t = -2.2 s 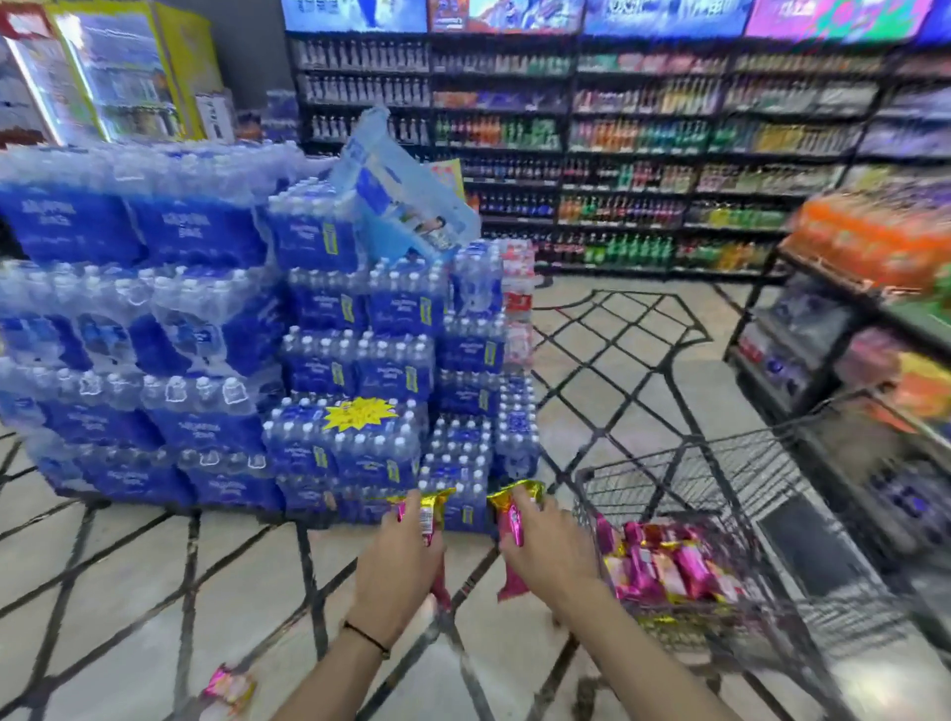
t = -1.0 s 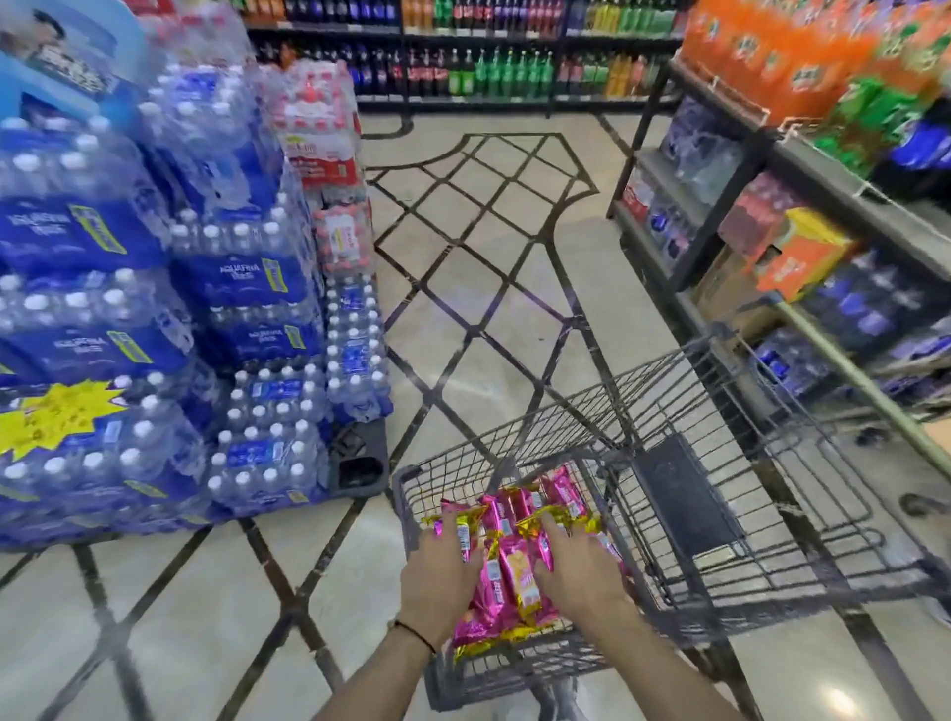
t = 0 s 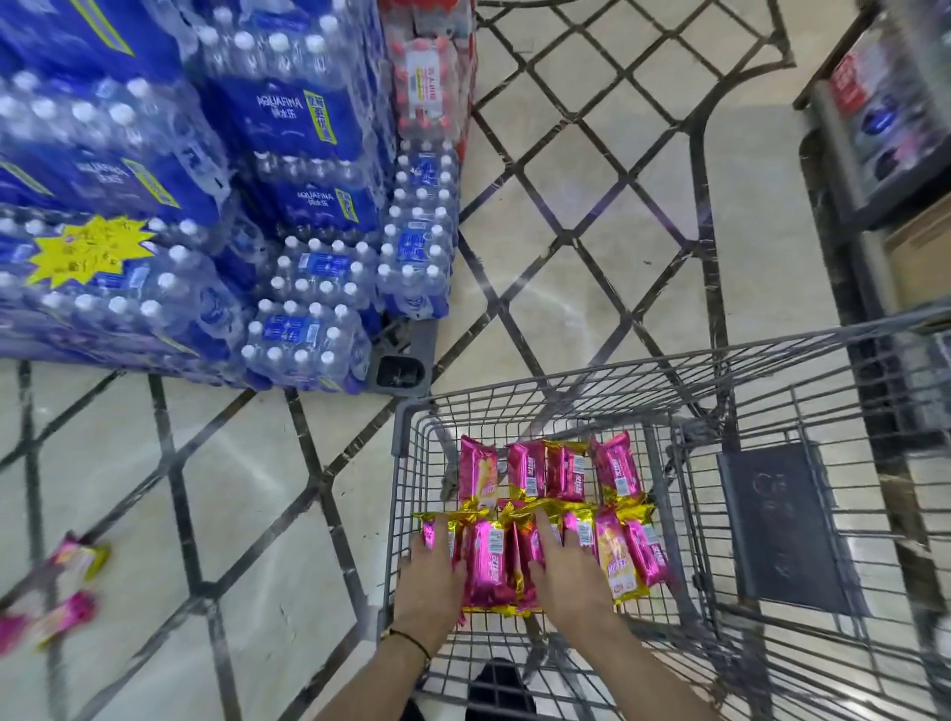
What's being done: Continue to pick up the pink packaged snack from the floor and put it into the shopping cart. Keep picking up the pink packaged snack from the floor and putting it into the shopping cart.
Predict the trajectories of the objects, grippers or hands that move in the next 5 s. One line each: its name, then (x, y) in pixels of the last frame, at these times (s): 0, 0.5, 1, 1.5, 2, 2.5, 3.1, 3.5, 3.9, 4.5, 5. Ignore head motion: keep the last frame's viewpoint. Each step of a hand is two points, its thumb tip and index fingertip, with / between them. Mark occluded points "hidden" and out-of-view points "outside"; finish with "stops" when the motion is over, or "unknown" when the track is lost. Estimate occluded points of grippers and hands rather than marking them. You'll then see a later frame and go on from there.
left hand: (464, 562)/(440, 513) (448, 536)/(435, 490) (168, 554)/(146, 502) outside unknown
right hand: (533, 560)/(542, 503) (536, 515)/(543, 459) (321, 441)/(322, 372) outside unknown

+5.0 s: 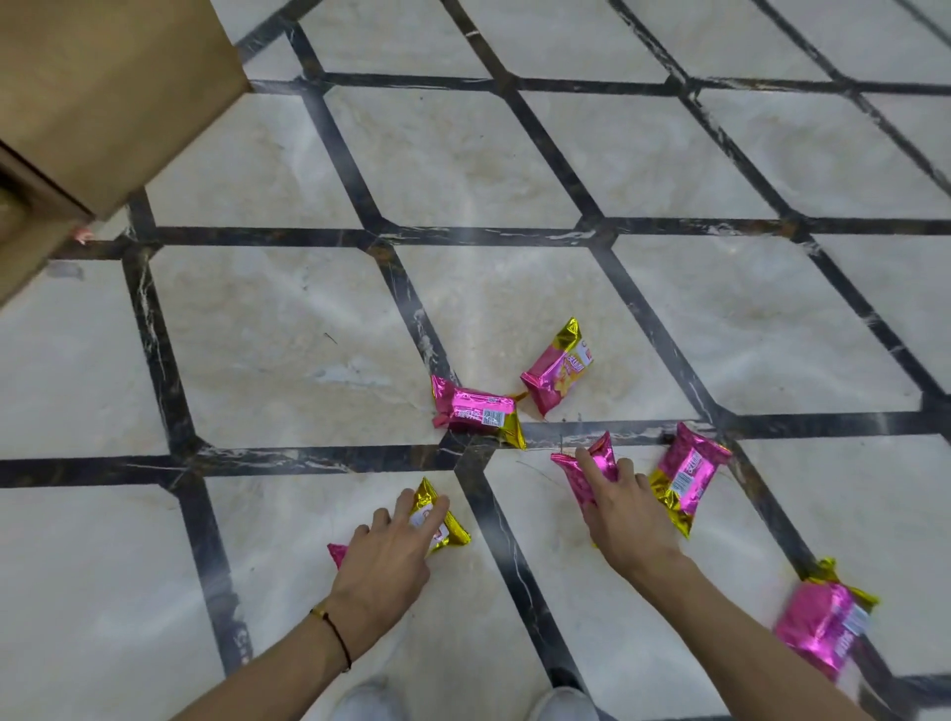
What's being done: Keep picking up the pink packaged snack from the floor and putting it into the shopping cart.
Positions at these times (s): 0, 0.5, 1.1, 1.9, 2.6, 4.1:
pink and gold snack packet: (422, 531) (441, 392) hidden hidden hidden hidden
pink and gold snack packet: (590, 476) (807, 399) hidden hidden hidden hidden
left hand: (419, 552)/(440, 489) (484, 432)/(473, 252) unknown
right hand: (590, 494)/(587, 439) (822, 411)/(846, 279) unknown

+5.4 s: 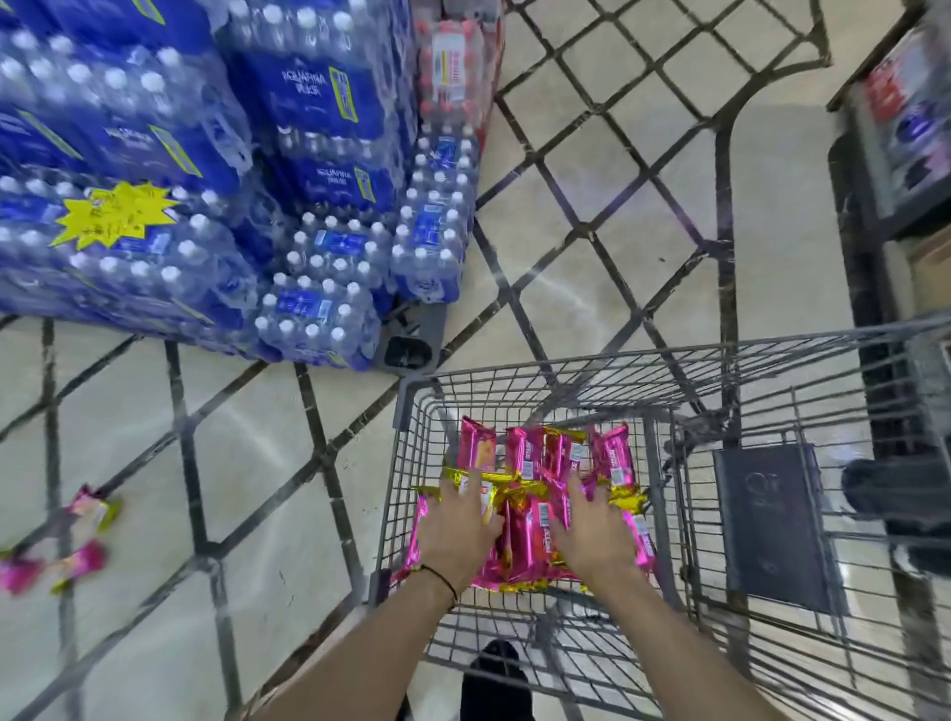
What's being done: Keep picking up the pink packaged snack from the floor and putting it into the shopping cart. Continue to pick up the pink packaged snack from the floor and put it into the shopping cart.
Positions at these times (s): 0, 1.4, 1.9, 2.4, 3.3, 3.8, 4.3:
pink and gold snack packet: (464, 502) (414, 603) hidden hidden hidden hidden hidden
pink and gold snack packet: (576, 505) (480, 630) hidden hidden hidden hidden hidden
left hand: (502, 510)/(476, 458) (317, 441)/(296, 365) outside outside unknown
right hand: (550, 516)/(573, 471) (434, 429)/(451, 369) outside outside unknown

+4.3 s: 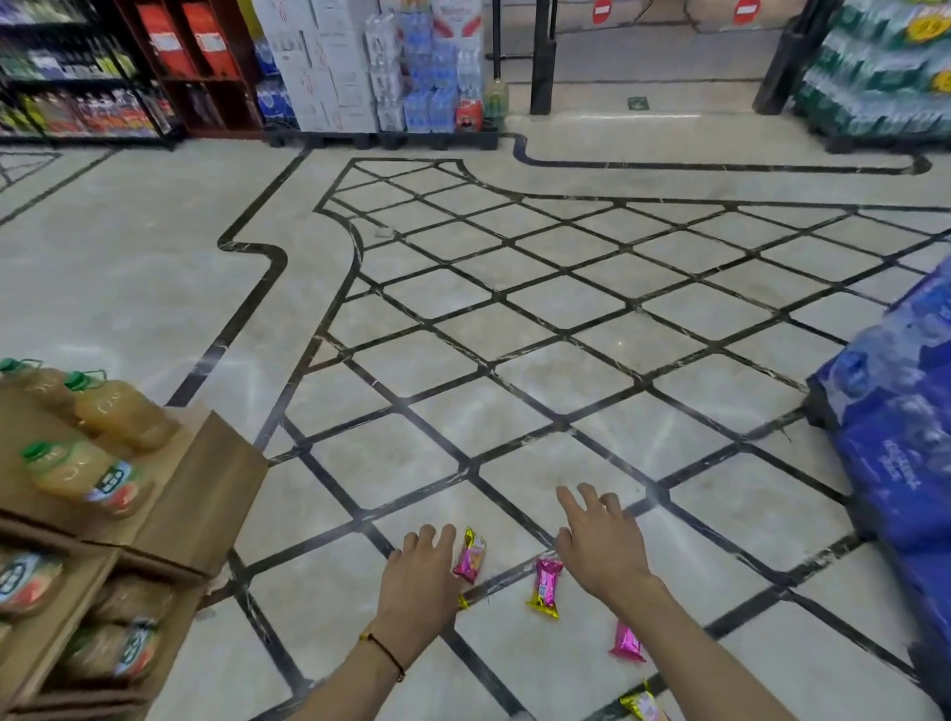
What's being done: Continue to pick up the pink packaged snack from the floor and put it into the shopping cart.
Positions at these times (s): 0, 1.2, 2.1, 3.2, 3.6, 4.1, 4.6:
pink and gold snack packet: (461, 602) (443, 591) (463, 525) (551, 386) (713, 536) hidden hidden
pink and gold snack packet: (545, 586) (541, 578) (560, 518) (701, 449) outside hidden hidden
left hand: (442, 579)/(448, 535) (445, 617)/(458, 588) (471, 544)/(465, 508) (577, 402)/(567, 334) (753, 562)/(766, 473) outside unknown
right hand: (567, 528)/(564, 489) (532, 580)/(540, 557) (556, 525)/(554, 494) (685, 455)/(707, 398) outside unknown

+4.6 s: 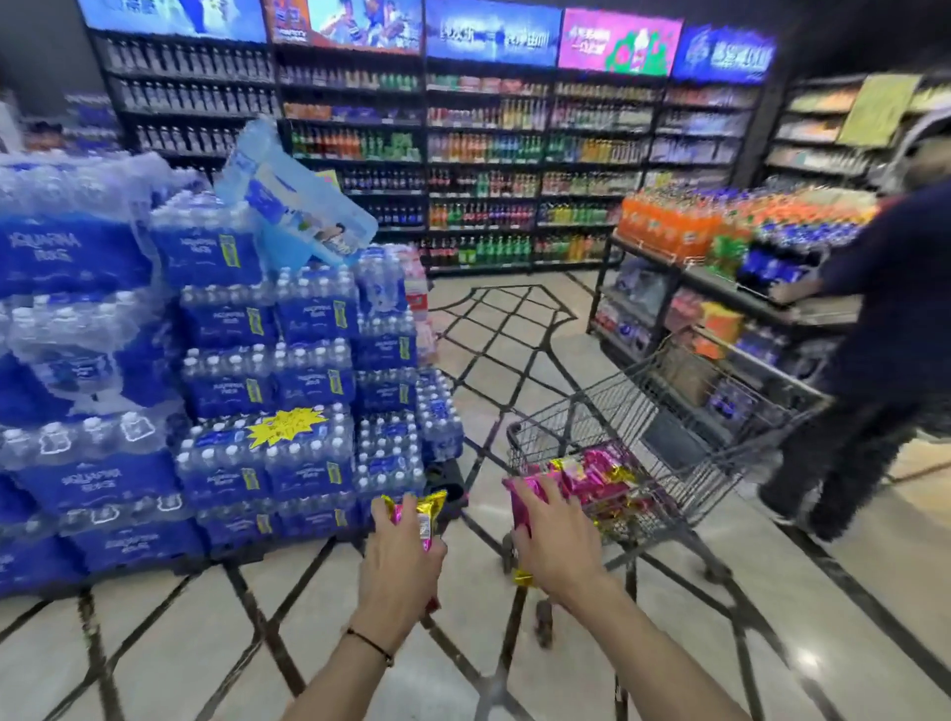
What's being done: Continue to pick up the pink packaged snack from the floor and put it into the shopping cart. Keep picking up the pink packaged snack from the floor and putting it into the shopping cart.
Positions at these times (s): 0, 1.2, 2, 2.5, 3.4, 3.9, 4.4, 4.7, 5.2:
pink and gold snack packet: (422, 529) (578, 390) (564, 446) (555, 460) (582, 419) hidden hidden hidden hidden
pink and gold snack packet: (526, 510) (634, 387) (597, 429) (592, 440) (616, 403) hidden hidden hidden hidden
left hand: (445, 537)/(420, 503) (580, 411)/(564, 396) (568, 459)/(552, 444) (563, 474)/(544, 460) (529, 379)/(509, 371) (443, 435)/(411, 429) (328, 651)/(276, 664) (254, 703)/(198, 708) (103, 651)/(56, 692)
right hand: (529, 522)/(522, 477) (623, 414)/(621, 393) (596, 448)/(586, 436) (590, 459)/(585, 443) (551, 363)/(539, 354) (465, 406)/(444, 396) (366, 547)/(330, 541) (295, 584)/(252, 580) (164, 566)/(134, 566)

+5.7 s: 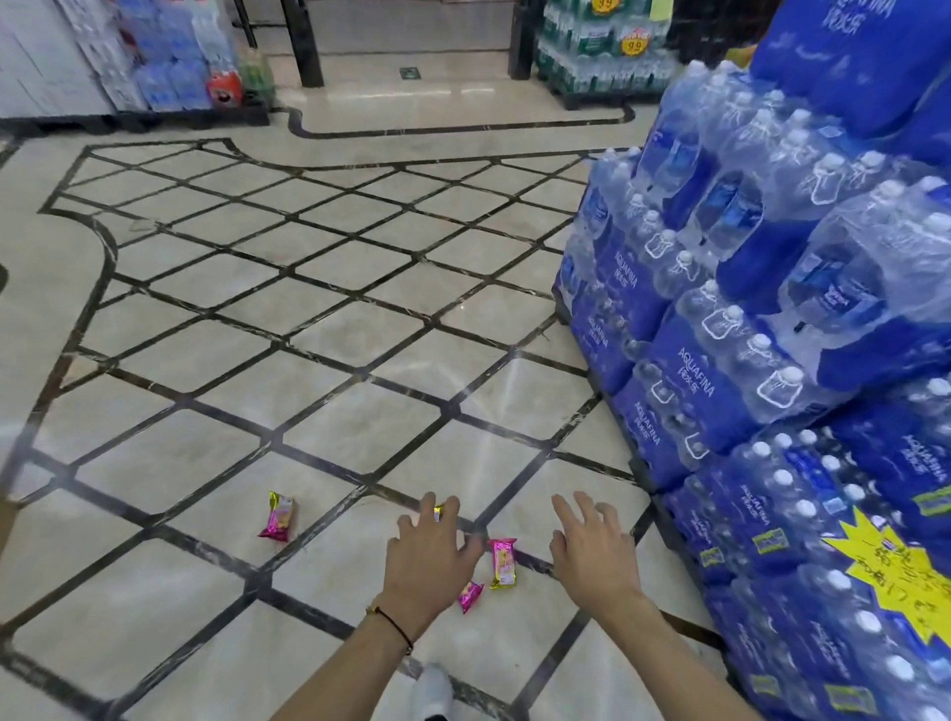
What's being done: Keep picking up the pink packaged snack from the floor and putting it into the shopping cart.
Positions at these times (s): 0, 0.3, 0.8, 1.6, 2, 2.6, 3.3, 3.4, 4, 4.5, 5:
pink and gold snack packet: (470, 595) (470, 595) (470, 595) (461, 578) (457, 572) (453, 507) (471, 408) (482, 388) (577, 371) (821, 537) outside
pink and gold snack packet: (504, 562) (504, 562) (504, 562) (500, 557) (504, 554) (513, 508) (563, 389) (575, 369) (691, 395) outside hidden
left hand: (476, 533)/(456, 509) (466, 497)/(450, 481) (458, 539)/(442, 531) (470, 562)/(451, 559) (461, 566)/(452, 558) (468, 504)/(458, 489) (485, 412)/(473, 375) (496, 393)/(482, 355) (594, 378)/(593, 334) (862, 582)/(881, 527) outside
right hand: (559, 532)/(557, 497) (537, 491)/(538, 466) (510, 528)/(511, 513) (490, 558)/(495, 534) (497, 554)/(497, 535) (502, 514)/(502, 489) (556, 388)/(557, 351) (569, 368)/(570, 329) (684, 382)/(704, 344) outside unknown

